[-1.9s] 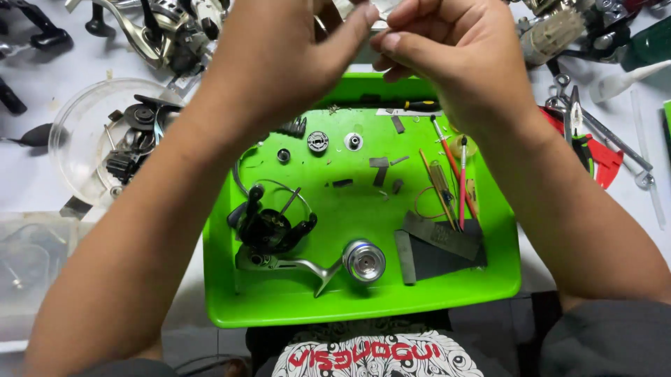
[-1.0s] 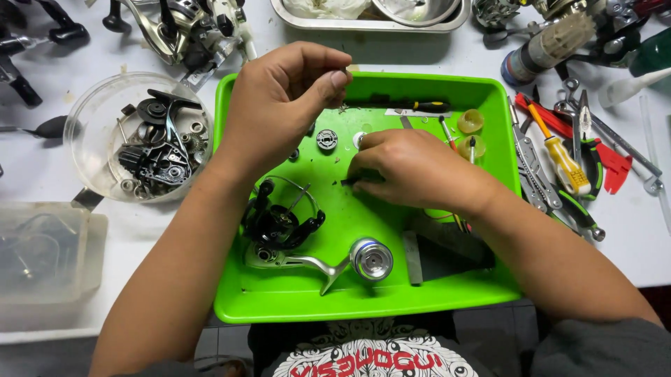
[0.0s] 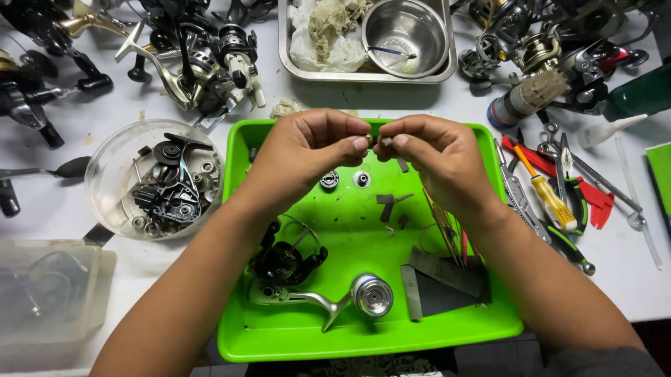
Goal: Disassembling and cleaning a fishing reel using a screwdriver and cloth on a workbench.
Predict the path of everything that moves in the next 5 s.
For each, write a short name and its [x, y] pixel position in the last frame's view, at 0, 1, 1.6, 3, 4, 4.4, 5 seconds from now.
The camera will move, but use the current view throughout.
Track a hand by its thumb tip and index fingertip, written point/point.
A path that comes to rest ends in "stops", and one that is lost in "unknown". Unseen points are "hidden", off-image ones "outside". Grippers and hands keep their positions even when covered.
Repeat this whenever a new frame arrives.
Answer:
small dark sandpaper strip: [386, 141] [371, 141] [371, 132] [366, 148] [366, 140] [366, 139] [365, 146]
left hand: [365, 145]/[366, 131] [362, 150]/[360, 114] [361, 150]/[359, 115] [360, 149]/[363, 116] [357, 149]/[361, 115] [359, 148]/[361, 126] [359, 148]/[361, 129]
right hand: [394, 140]/[384, 132] [372, 148]/[371, 127] [378, 148]/[374, 136] [370, 151]/[366, 140] [369, 148]/[361, 140] [370, 146]/[363, 140] [367, 151]/[362, 142]

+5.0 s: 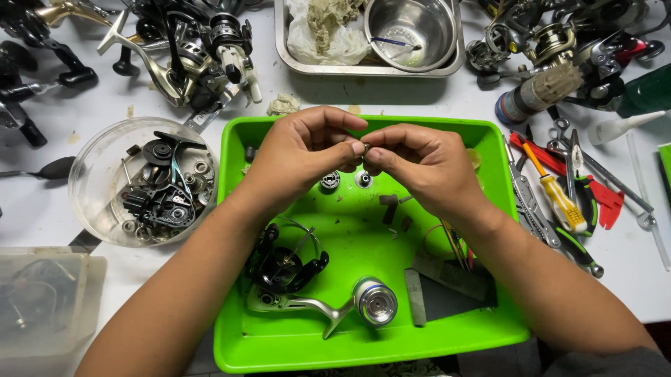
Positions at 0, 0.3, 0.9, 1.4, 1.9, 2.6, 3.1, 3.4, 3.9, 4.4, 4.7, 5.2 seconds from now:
tiny metal reel part: [365, 149] [366, 145] [369, 141] [368, 142] [367, 139] [366, 139] [368, 140] [370, 144] [373, 144] [372, 125] [372, 113] [369, 117]
small dark sandpaper strip: [368, 148] [370, 141] [374, 140] [372, 140] [371, 139] [371, 135] [373, 136] [374, 139] [375, 138] [384, 110] [378, 108] [372, 115]
left hand: [362, 149]/[364, 128] [364, 151]/[367, 131] [360, 150]/[365, 140] [358, 147]/[365, 141] [359, 144]/[362, 140] [359, 143]/[364, 146] [358, 147]/[363, 143] [361, 145]/[367, 139] [365, 145]/[371, 139] [375, 126]/[372, 121] [364, 117]/[370, 112] [361, 117]/[368, 108]
right hand: [370, 152]/[364, 143] [374, 148]/[365, 145] [378, 147]/[374, 139] [372, 149]/[369, 144] [370, 146]/[366, 141] [372, 140]/[368, 138] [374, 144]/[372, 141] [378, 142]/[374, 144] [380, 144]/[377, 142] [386, 121]/[381, 119] [379, 117]/[374, 114] [373, 122]/[373, 113]

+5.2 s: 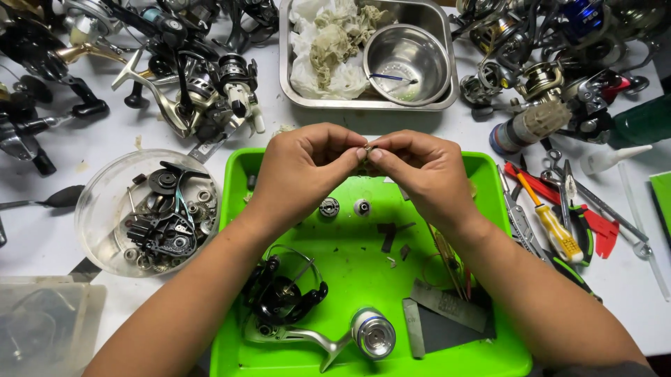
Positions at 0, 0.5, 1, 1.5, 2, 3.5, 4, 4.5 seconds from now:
left hand: [360, 152]/[367, 143] [358, 161]/[362, 146] [357, 157]/[352, 128] [356, 157]/[347, 122] [356, 155]/[347, 121] [358, 156]/[363, 148] [359, 156]/[364, 153] [356, 159]/[361, 157]

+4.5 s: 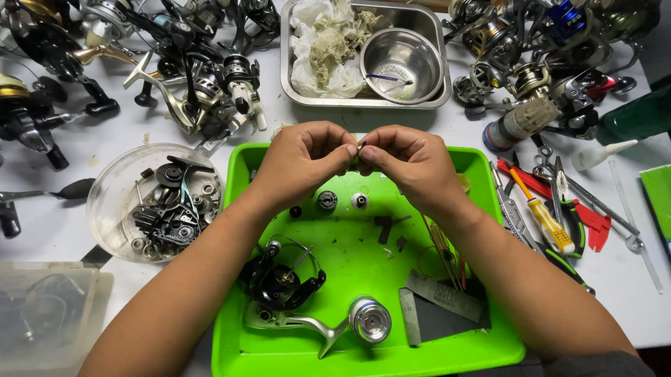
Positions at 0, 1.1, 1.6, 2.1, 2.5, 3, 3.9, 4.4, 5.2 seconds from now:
tiny metal reel part: [358, 149] [359, 149] [362, 147] [366, 145] [362, 146] [360, 147] [361, 156] [360, 158] [360, 162]
left hand: [352, 152]/[357, 151] [355, 151]/[358, 151] [364, 152]/[373, 147] [361, 147]/[364, 143] [363, 151]/[368, 144] [358, 153]/[362, 147] [360, 161]/[365, 156] [360, 162]/[366, 156] [357, 166]/[362, 159]

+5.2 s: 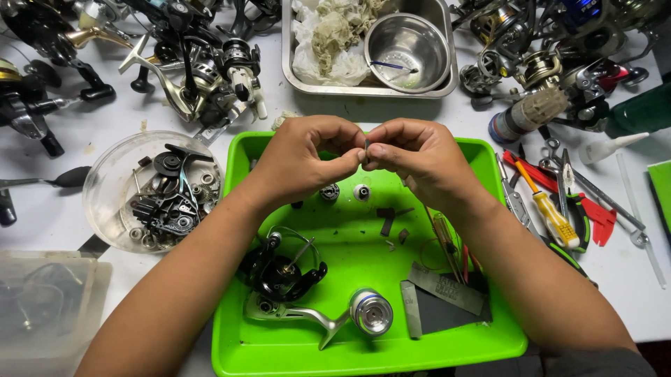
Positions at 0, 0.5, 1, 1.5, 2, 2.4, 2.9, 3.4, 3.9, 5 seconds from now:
left hand: [362, 158]/[367, 151] [361, 158]/[366, 152] [364, 150]/[369, 146] [367, 149]/[370, 148] [366, 148]/[370, 147] [368, 151]/[370, 151] [369, 152]/[371, 151] [361, 137]/[366, 135] [367, 141]/[368, 138] [372, 136]/[376, 135]
right hand: [372, 150]/[369, 139] [370, 152]/[368, 139] [367, 151]/[366, 137] [371, 146]/[366, 135] [369, 152]/[365, 135] [372, 145]/[366, 135] [370, 152]/[370, 132] [364, 148]/[364, 128] [363, 141]/[367, 135] [368, 136]/[375, 138]

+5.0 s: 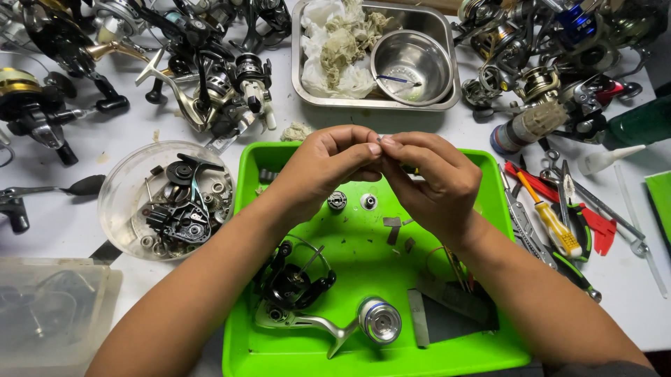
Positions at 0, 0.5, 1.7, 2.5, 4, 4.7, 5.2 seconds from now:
left hand: [380, 147]/[383, 146] [370, 162]/[372, 161] [376, 167]/[378, 162] [375, 158]/[377, 153] [377, 164]/[377, 157] [397, 131]/[396, 127] [385, 131]/[380, 127]
right hand: [377, 148]/[385, 149] [367, 157]/[371, 154] [372, 158]/[373, 156] [370, 154]/[370, 149] [373, 151]/[377, 159] [390, 123]/[395, 117] [381, 127]/[384, 114]

